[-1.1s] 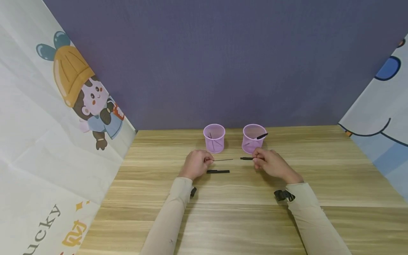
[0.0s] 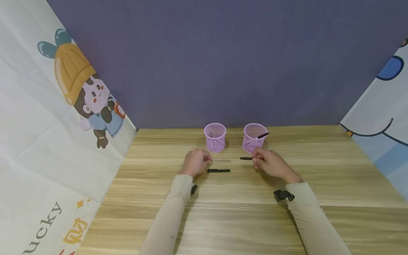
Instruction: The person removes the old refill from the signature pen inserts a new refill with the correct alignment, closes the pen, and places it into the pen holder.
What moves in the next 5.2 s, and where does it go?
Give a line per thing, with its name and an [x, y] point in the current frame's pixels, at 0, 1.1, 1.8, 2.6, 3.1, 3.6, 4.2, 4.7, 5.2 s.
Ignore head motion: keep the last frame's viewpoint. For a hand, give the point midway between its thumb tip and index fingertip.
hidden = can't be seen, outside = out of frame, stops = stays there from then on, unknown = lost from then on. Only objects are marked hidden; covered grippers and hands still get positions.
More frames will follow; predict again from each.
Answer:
left hand: [213, 162] [212, 163] [212, 163] [213, 150] [211, 135] [209, 130] stops

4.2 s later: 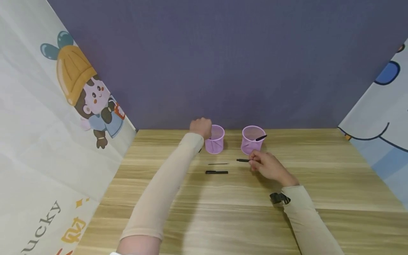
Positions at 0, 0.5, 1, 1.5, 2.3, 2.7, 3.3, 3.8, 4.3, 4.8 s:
thin black pen refill: hidden hidden [212, 138] [212, 135] [207, 134] [211, 143] [216, 156] [219, 159] stops
left hand: [209, 132] [209, 131] [208, 130] [203, 130] [201, 140] [204, 149] [208, 159] [211, 161] stops

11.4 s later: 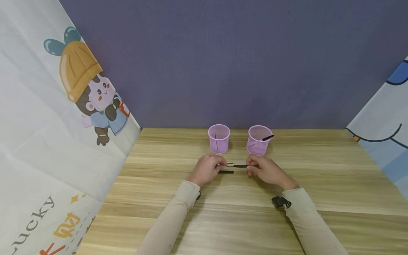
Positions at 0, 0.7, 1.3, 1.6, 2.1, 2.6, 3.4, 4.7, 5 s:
thin black pen refill: [232, 166] [232, 166] [235, 162] [235, 161] [235, 161] [236, 161] [236, 160] stops
pen barrel with black grip: [242, 166] [242, 167] [246, 163] [247, 163] [246, 163] [247, 163] [248, 162] stops
long black pen cap: [224, 172] [224, 172] [224, 172] [224, 172] [224, 173] [224, 172] [224, 166] [222, 162] [221, 161]
left hand: [228, 167] [227, 166] [223, 171] [222, 173] [222, 174] [222, 174] [223, 169] [218, 163] [217, 162]
right hand: [250, 169] [250, 170] [253, 166] [254, 166] [255, 166] [255, 166] [256, 165] stops

